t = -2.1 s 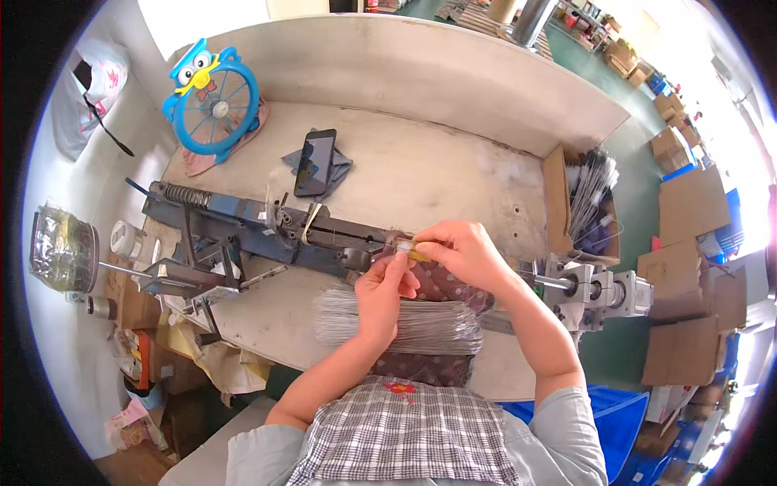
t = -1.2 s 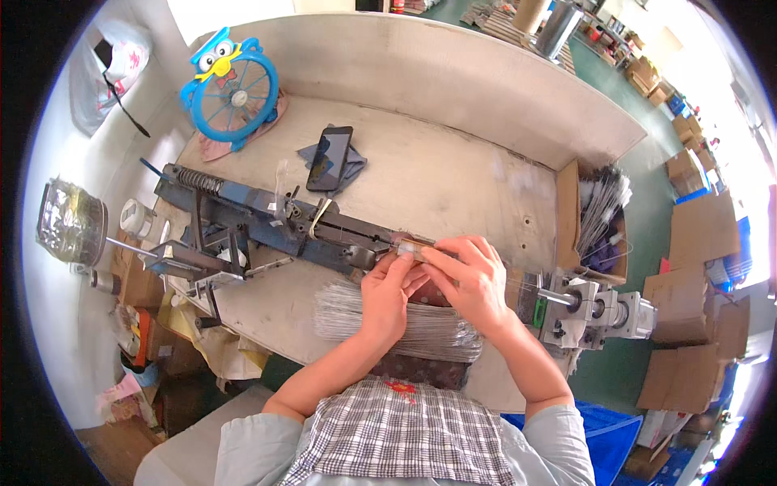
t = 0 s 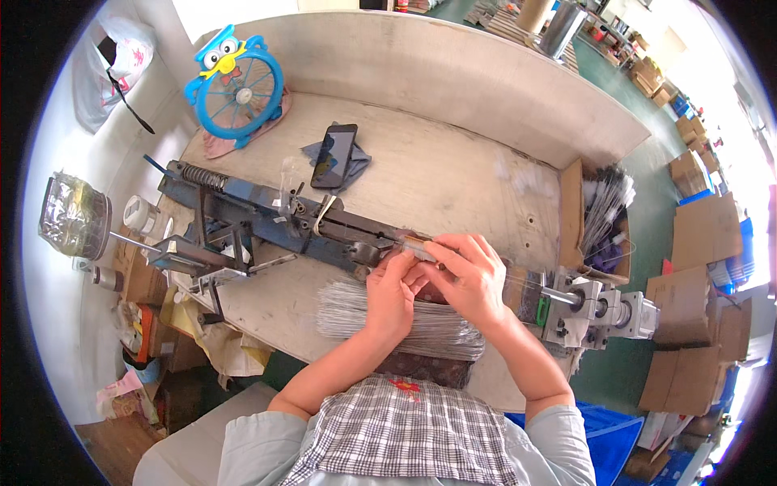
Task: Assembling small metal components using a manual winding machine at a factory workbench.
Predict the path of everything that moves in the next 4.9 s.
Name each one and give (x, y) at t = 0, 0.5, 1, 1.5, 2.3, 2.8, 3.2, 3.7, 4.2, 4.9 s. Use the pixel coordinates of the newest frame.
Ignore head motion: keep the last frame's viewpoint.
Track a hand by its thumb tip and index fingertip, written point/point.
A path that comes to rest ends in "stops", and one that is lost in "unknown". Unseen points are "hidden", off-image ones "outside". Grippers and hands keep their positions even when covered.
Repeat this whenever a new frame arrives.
small brass comb tool: (421, 247) (422, 247) (418, 262) (410, 261) stops
white-wrapped clamp lever: hidden hidden (404, 278) (404, 278) (406, 285) (346, 268) stops
wire brush with white bristles: (418, 250) (419, 251) (472, 264) (472, 264) (472, 264) (519, 288) hidden hidden hidden hidden
wire brush stem: hidden hidden hidden hidden hidden (610, 239) (509, 202) (477, 258) (447, 264) (486, 272)
dark metal cutter lever: (212, 293) (212, 293) (212, 293) (185, 282) (203, 298) stops
left hand: (404, 253)/(414, 249) (399, 253)/(415, 247) (385, 260)/(405, 253) (179, 299)/(194, 297) (393, 257)/(420, 272) (499, 309)/(505, 296) (511, 262)/(514, 255) (518, 271)/(519, 264) (493, 268)/(499, 273) (337, 257)/(359, 268)
right hand: (431, 265)/(432, 249) (448, 271)/(452, 258) (459, 292)/(461, 287) (470, 312)/(469, 311) (485, 326)/(482, 316) (633, 274)/(633, 265) (570, 272)/(571, 266) (544, 275)/(537, 268) (523, 288)/(519, 281) (402, 249)/(404, 245)

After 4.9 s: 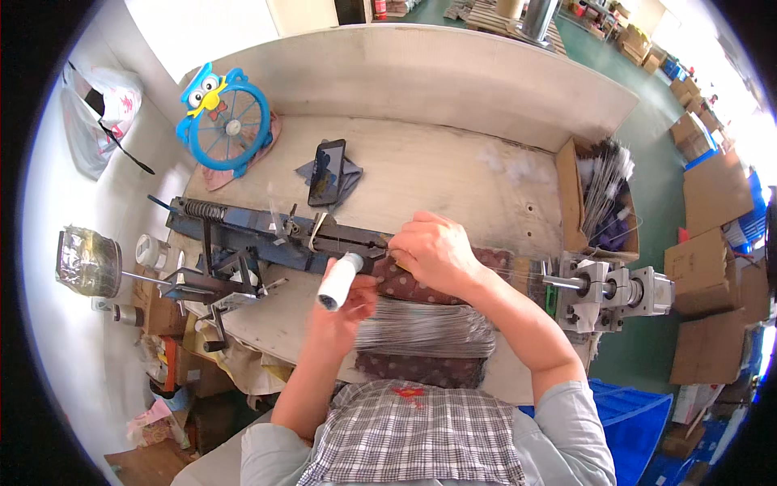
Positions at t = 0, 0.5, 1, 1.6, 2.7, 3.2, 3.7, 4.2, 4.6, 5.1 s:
small brass comb tool: (401, 264) (401, 264) (422, 286) (433, 289) (420, 249) (416, 259) (412, 251) stops
white-wrapped clamp lever: (339, 282) (392, 292) (378, 284) stops
wire brush stem: (486, 267) (473, 263) (460, 258) (460, 258) (408, 249) (401, 253) stops
left hand: (336, 270)/(359, 278) (400, 279)/(400, 277) (299, 282)/(304, 287) (275, 293)/(280, 295) (402, 257)/(410, 265) (381, 251)/(408, 246) (401, 258)/(408, 255) (399, 259)/(406, 257) (402, 258)/(408, 253) (404, 259)/(409, 251)
right hand: (397, 255)/(398, 251) (431, 272)/(424, 261) (425, 289)/(428, 282) (452, 288)/(447, 275) (427, 253)/(426, 247) (415, 265)/(416, 243) (429, 270)/(424, 253) stops

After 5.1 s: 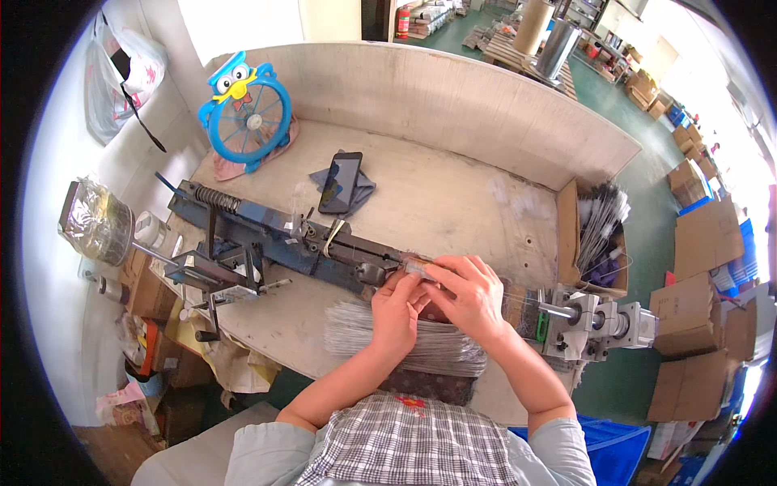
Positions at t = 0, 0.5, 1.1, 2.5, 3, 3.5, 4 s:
small brass comb tool: (419, 264) (425, 267) (426, 288) stops
white-wrapped clamp lever: (387, 292) (387, 292) (387, 292) (402, 296) (378, 291) stops
wire brush stem: (419, 270) (419, 272) (482, 281) (482, 281) (463, 291) (487, 249) (460, 277)
left hand: (412, 275)/(418, 268) (380, 270)/(416, 264) (389, 286)/(410, 279) (382, 271)/(407, 286) (519, 309)/(522, 297) (485, 304)/(495, 289) (380, 325)/(382, 317)
right hand: (432, 286)/(432, 270) (429, 287)/(440, 259) (452, 313)/(456, 297) (494, 342)/(491, 333) (561, 277)/(557, 267) (529, 296)/(527, 288) (478, 288)/(477, 282)

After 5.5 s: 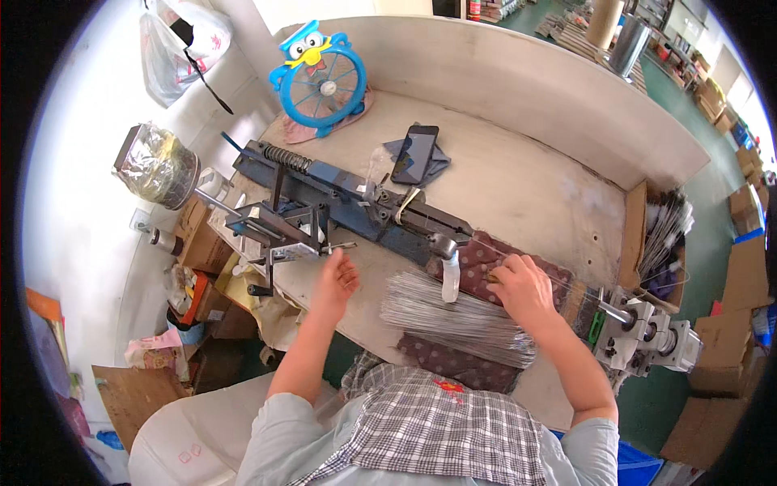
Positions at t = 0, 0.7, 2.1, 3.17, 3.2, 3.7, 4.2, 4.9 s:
small brass comb tool: (493, 277) (518, 272) (496, 257) (494, 244) (492, 244) (491, 246) (492, 244) (486, 255)
wire brush with white bristles: hidden hidden (488, 246) (491, 247) (489, 247) (488, 249) (491, 247) (536, 269)
left hand: (340, 251)/(349, 257) (433, 282)/(438, 284) (476, 246)/(492, 262) (485, 253)/(492, 249) (483, 253)/(490, 249) (472, 251)/(483, 248) (482, 253)/(488, 247) (445, 241)/(485, 244)
right hand: (498, 283)/(500, 276) (529, 286)/(532, 271) (505, 251)/(501, 248) (509, 267)/(511, 254) (505, 267)/(506, 252) (491, 261)/(496, 239) (500, 267)/(506, 250) (523, 280)/(524, 269)

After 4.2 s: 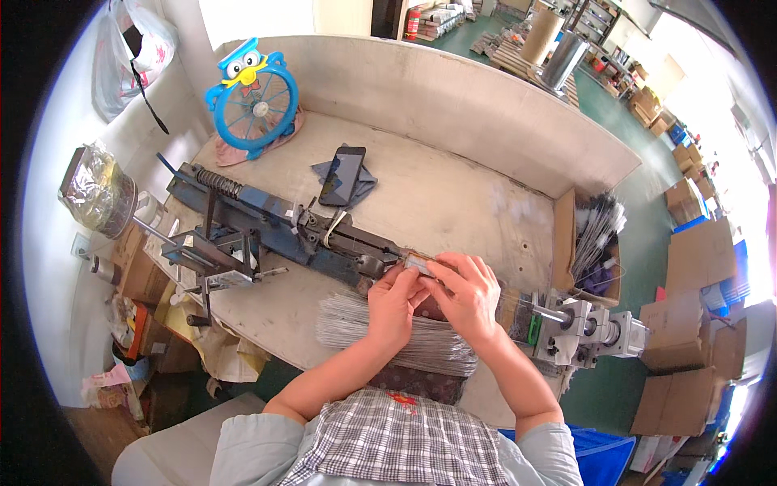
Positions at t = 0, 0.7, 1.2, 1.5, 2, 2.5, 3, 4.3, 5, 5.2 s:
small brass comb tool: (420, 261) (415, 272) (413, 282) stops
white-wrapped clamp lever: (389, 297) (389, 297) (389, 297) (389, 297) (391, 301) (354, 292) (374, 298) (341, 285) (392, 297) (381, 289)
wire brush with white bristles: (419, 265) (465, 282) (465, 282) (465, 282) (465, 282) (465, 282) (455, 291) hidden hidden hidden
thin folded metal wire: hidden hidden hidden hidden hidden hidden hidden (493, 297) (462, 288) (462, 288)
dark metal cutter lever: (204, 298) (204, 298) (204, 298) (186, 287) (202, 301) stops
left hand: (411, 270)/(417, 265) (374, 261)/(414, 262) (233, 296)/(247, 293) (174, 300)/(186, 302) (383, 288)/(387, 284) (355, 263)/(383, 287) (510, 304)/(520, 291) (354, 286)/(371, 301) (398, 293)/(395, 289) (396, 305)/(386, 297)
right hand: (430, 283)/(434, 266) (454, 293)/(454, 283) (457, 329)/(456, 327) (474, 339)/(470, 327) (472, 341)/(475, 334) (489, 346)/(486, 338) (564, 296)/(559, 292) (405, 270)/(406, 264) (480, 232)/(480, 230) (503, 230)/(506, 228)

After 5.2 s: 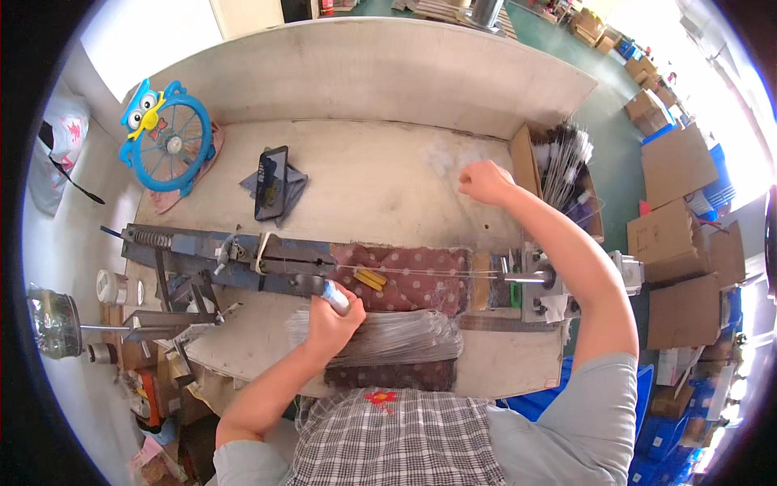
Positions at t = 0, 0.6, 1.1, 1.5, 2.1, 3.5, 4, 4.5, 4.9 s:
small brass comb tool: (370, 278) (370, 278) (370, 278) (370, 278) (370, 278) (406, 252) (421, 283) (381, 262) (375, 270)
loose white bristle scraps: (455, 158) (435, 161) (459, 150) (477, 160) stops
left hand: (362, 304)/(349, 299) (292, 344)/(286, 335) (296, 340)/(294, 332) (296, 338)/(295, 333) (269, 338)/(267, 332) (336, 313)/(346, 314) (379, 270)/(389, 271) (360, 270)/(375, 276) (339, 266)/(367, 261)
right hand: (458, 191)/(462, 187) (456, 195)/(460, 196) (477, 202)/(479, 202) (499, 187)/(499, 185) (482, 206)/(490, 202) (422, 264)/(420, 251) (434, 280)/(430, 268) (381, 260)/(380, 253) (367, 276)/(369, 255)

